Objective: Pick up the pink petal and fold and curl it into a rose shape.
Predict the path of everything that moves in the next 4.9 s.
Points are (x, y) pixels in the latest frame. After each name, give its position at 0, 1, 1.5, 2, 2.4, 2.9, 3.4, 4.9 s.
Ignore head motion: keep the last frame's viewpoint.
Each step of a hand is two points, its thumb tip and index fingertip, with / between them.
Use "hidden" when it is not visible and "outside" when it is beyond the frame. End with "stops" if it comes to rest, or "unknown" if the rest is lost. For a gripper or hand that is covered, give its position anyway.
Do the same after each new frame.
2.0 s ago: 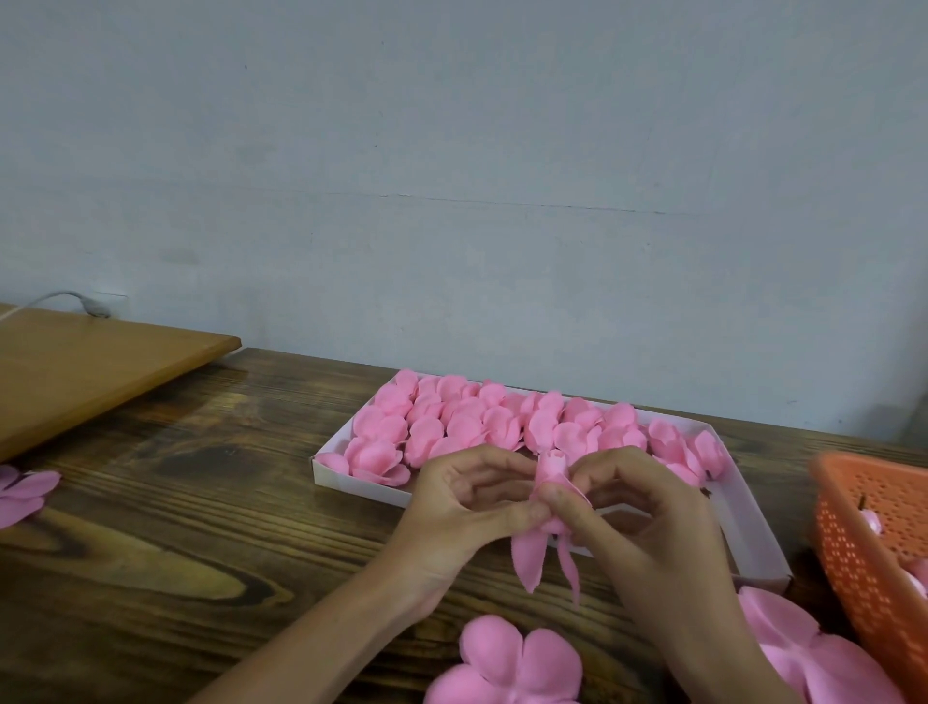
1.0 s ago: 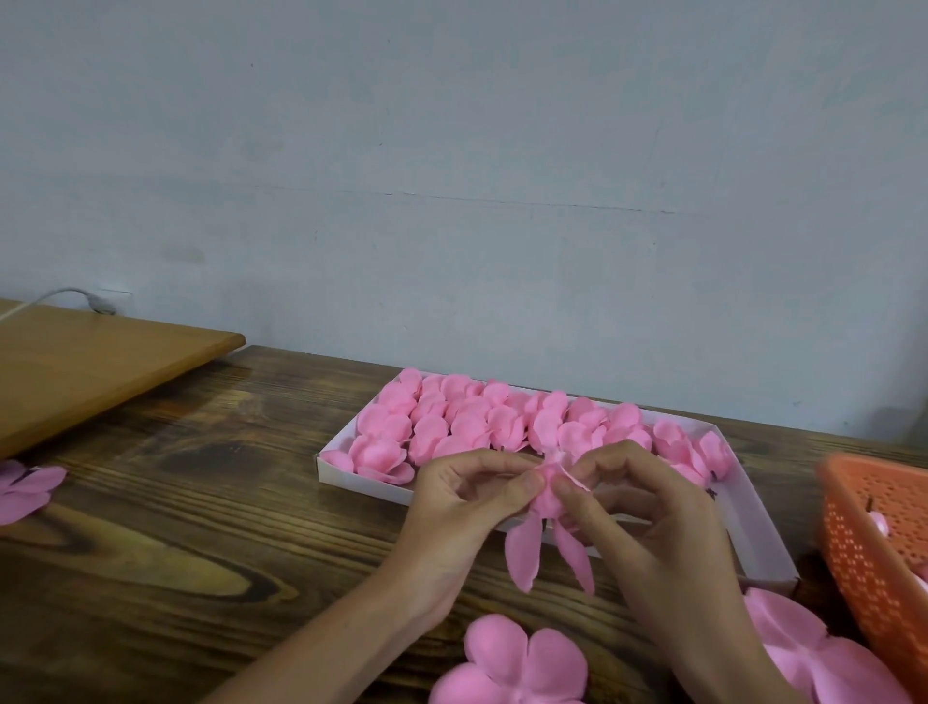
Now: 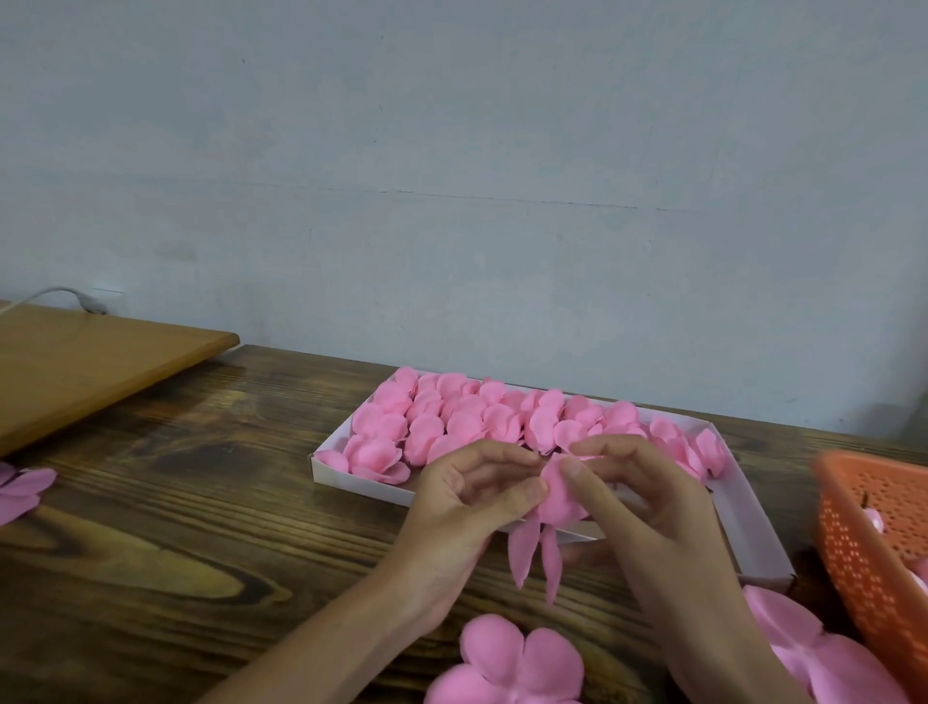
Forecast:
pink foam rose: (554, 505) (537, 500) (512, 483) (514, 481) (525, 475) (526, 476) (529, 483) (561, 510)
left hand: (551, 476)/(542, 453) (541, 479)/(527, 451) (515, 456)/(505, 440) (529, 462)/(509, 453) (523, 467)/(514, 458) (525, 456)/(510, 459) (523, 463)/(513, 470) (543, 484)/(546, 444)
right hand: (570, 474)/(568, 463) (619, 447)/(584, 451) (530, 562)/(521, 493) (547, 521)/(534, 503) (557, 490)/(553, 474) (561, 484)/(547, 487) (562, 490)/(557, 481) (578, 490)/(582, 488)

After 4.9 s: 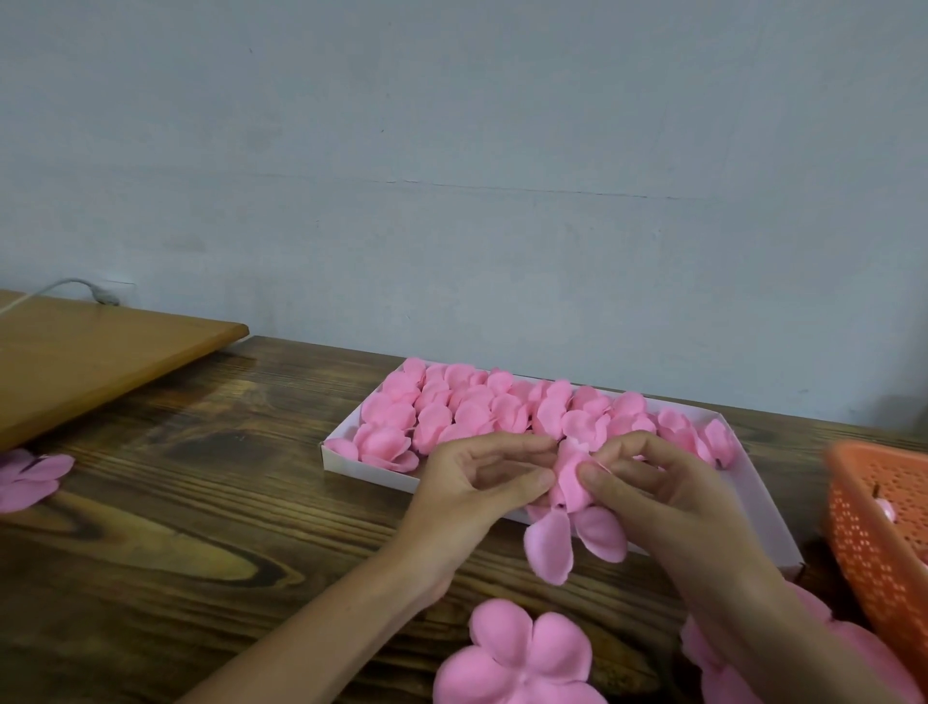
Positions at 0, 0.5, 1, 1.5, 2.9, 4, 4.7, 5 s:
pink foam rose: (570, 496) (573, 500) (550, 478) (532, 464) (564, 478) (575, 483) (574, 491) (564, 493)
left hand: (551, 472)/(554, 432) (558, 487)/(562, 434) (536, 454)/(546, 428) (521, 444)/(530, 430) (546, 461)/(547, 419) (552, 461)/(543, 433) (549, 457)/(550, 435) (543, 451)/(548, 441)
right hand: (587, 476)/(591, 475) (586, 479)/(594, 484) (622, 485)/(594, 457) (548, 567)/(546, 475) (584, 479)/(576, 476) (577, 469)/(582, 438) (569, 476)/(581, 473) (567, 476)/(573, 475)

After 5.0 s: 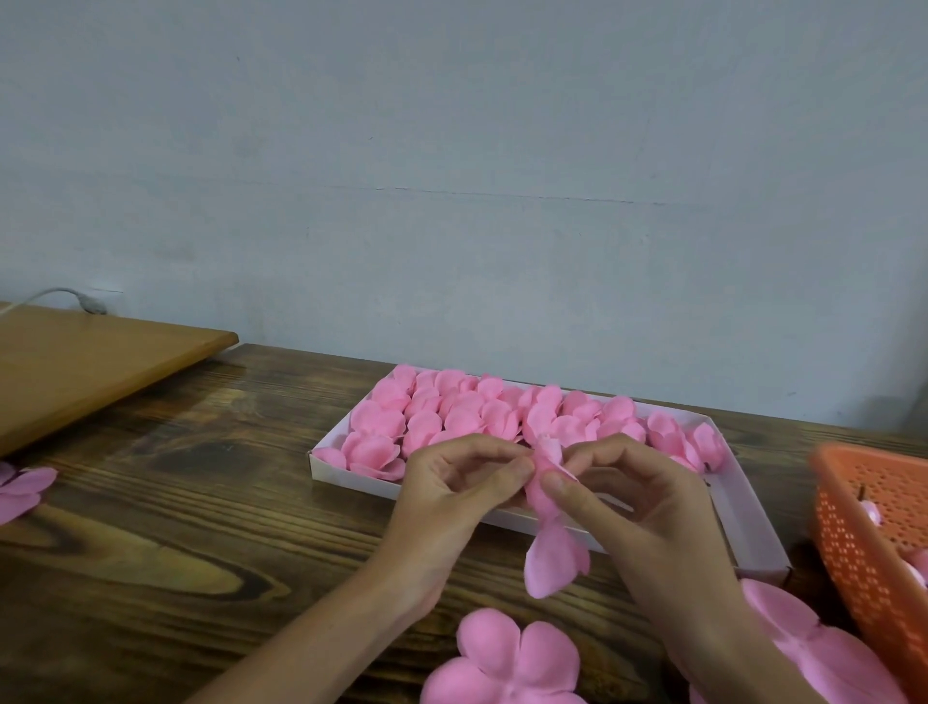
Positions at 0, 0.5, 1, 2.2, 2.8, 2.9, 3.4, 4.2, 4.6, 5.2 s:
pink foam rose: (550, 501) (540, 501) (547, 500) (542, 497) (510, 467) (512, 465) (537, 470) (547, 489) (501, 457) (524, 466)
left hand: (528, 459)/(534, 448) (524, 458)/(530, 456) (532, 464)/(541, 437) (548, 488)/(533, 454) (510, 447)/(492, 433) (512, 452)/(494, 435) (543, 471)/(521, 436) (546, 485)/(537, 455) (496, 438)/(494, 444) (529, 479)/(511, 435)
right hand: (551, 484)/(558, 483) (536, 498)/(565, 480) (549, 488)/(569, 490) (585, 452)/(560, 456) (536, 551)/(519, 508) (538, 528)/(526, 520) (546, 478)/(548, 479) (552, 472)/(563, 479) (564, 547)/(535, 463) (539, 492)/(543, 481)

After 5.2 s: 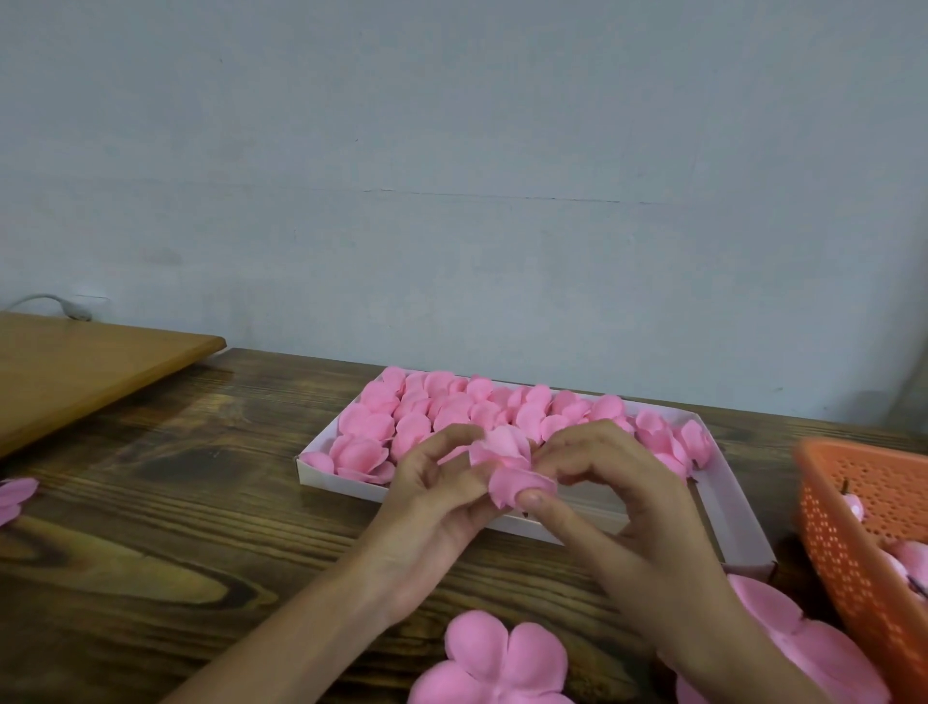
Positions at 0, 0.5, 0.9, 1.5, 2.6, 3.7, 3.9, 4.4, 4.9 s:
pink foam rose: (508, 467) (526, 490) (538, 490) (498, 452) (501, 452) (551, 485) (556, 483) (555, 505) (544, 539)
left hand: (513, 480)/(496, 436) (530, 483)/(529, 462) (518, 464)/(542, 459) (509, 458)/(510, 436) (519, 471)/(502, 426) (543, 516)/(541, 454) (511, 494)/(544, 455) (523, 493)/(556, 473) (542, 546)/(562, 480)
right hand: (523, 492)/(527, 481) (524, 505)/(549, 460) (528, 503)/(543, 447) (533, 502)/(549, 493) (537, 479)/(535, 459) (527, 502)/(555, 474) (536, 500)/(559, 482) (538, 527)/(556, 492) (550, 565)/(555, 486)

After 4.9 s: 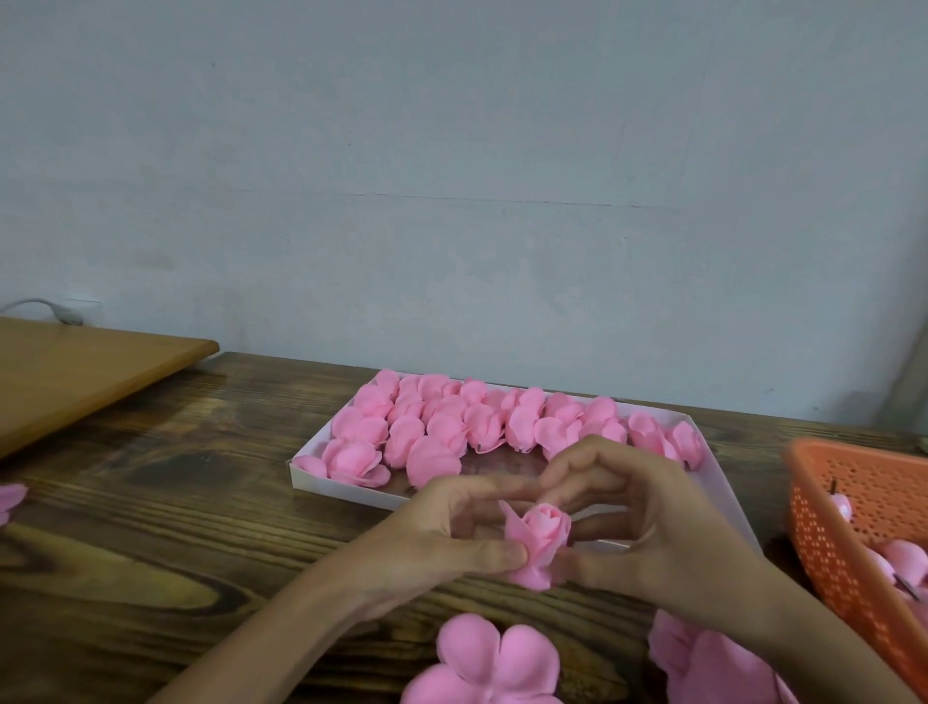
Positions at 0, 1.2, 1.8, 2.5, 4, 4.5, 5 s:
pink foam rose: (535, 541) (495, 528) (447, 494) (460, 504) stops
left hand: (533, 549)/(553, 482) (543, 561)/(527, 548) (508, 474)/(499, 490) (527, 483)/(542, 493) (524, 473)/(497, 523) (502, 506)/(496, 525) (475, 514)/(488, 502)
right hand: (541, 567)/(545, 489) (503, 555)/(487, 514) (500, 516)/(511, 488) (456, 547)/(459, 499) (460, 525)/(440, 516) (487, 529)/(465, 481) (484, 540)/(454, 497)

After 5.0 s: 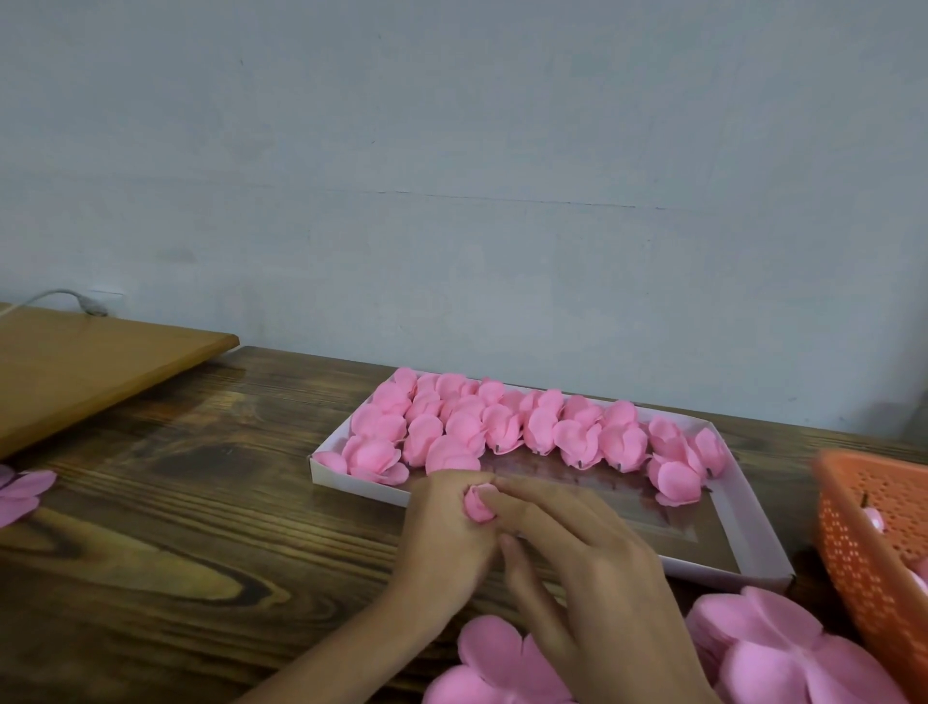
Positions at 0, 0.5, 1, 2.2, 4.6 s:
pink foam rose: (480, 504) (458, 482) (477, 499) (436, 470) (448, 480)
left hand: (498, 515)/(512, 504) (514, 477)/(492, 521) (555, 478)/(520, 534) (497, 448)/(455, 506) (506, 470)/(466, 519)
right hand: (509, 542)/(481, 498) (519, 523)/(525, 483) (493, 541)/(487, 551) (482, 633)/(484, 660) (487, 590)/(472, 650)

